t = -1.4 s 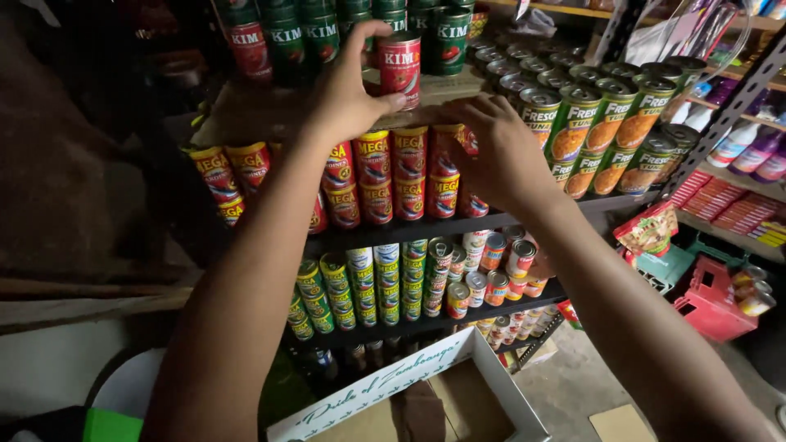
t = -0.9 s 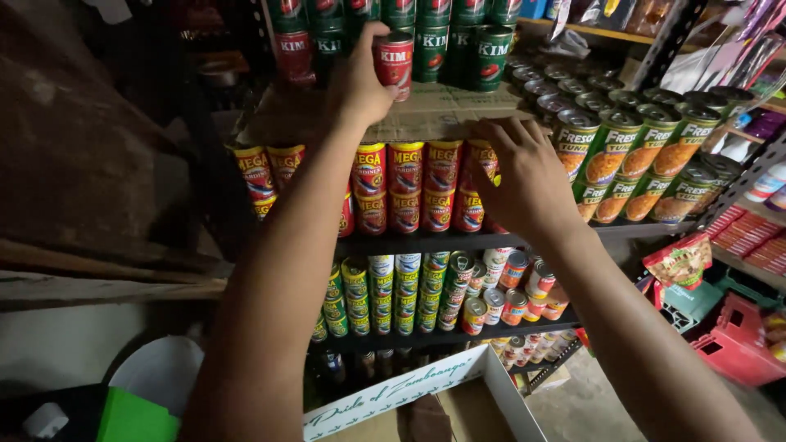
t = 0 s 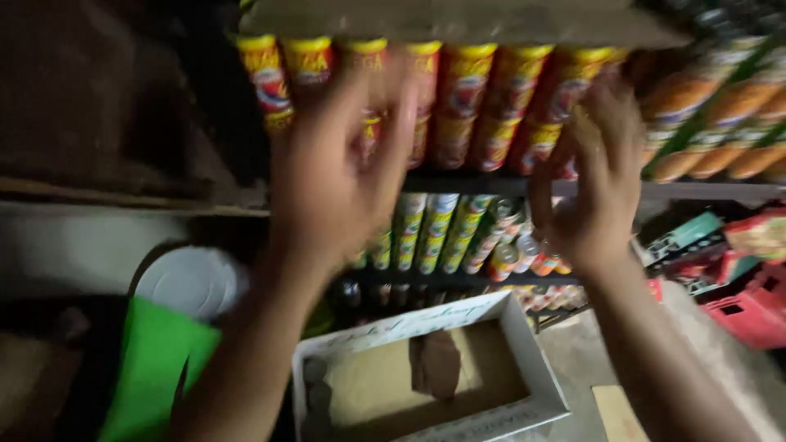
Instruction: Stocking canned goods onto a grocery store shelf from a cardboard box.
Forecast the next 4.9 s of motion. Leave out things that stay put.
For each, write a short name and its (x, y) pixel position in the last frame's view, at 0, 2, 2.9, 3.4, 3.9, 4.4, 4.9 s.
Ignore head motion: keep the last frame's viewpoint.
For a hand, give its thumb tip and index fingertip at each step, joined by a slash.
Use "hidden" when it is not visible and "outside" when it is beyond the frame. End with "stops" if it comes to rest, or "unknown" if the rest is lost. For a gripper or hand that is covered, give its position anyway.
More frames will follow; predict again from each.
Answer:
brown cloth: (435, 363) (425, 294) (400, 298) (397, 294) (417, 275) (396, 318) (404, 327)
left hand: (413, 109)/(420, 87) (403, 289)/(411, 291) (386, 282)/(397, 286) (378, 274)/(404, 267) (379, 273)/(396, 277) (380, 277)/(399, 280) (370, 275)/(394, 276)
right hand: (535, 172)/(551, 124) (425, 315)/(414, 286) (404, 318)/(393, 277) (401, 308)/(397, 266) (398, 296)/(408, 279) (407, 326)/(396, 309) (414, 333)/(399, 314)

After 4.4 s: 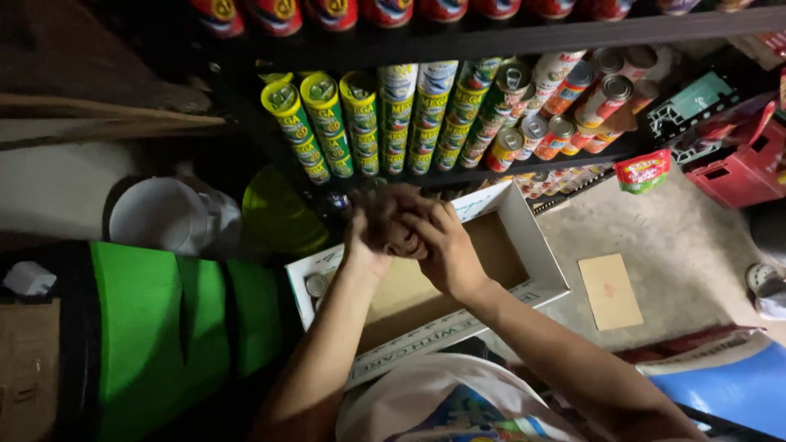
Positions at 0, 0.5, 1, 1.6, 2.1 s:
brown cloth: (398, 223) (408, 233) (404, 258) (449, 241) (413, 258)
small green can: (370, 199) (379, 195) (376, 204) (398, 243) hidden
left hand: (372, 185)/(393, 186) (361, 181)/(388, 180) (371, 194)/(376, 182) (422, 262)/(404, 224) (419, 258)/(411, 236)
right hand: (409, 232)/(396, 214) (417, 240)/(399, 220) (410, 269)/(411, 261) (442, 252)/(439, 243) (417, 282)/(420, 268)

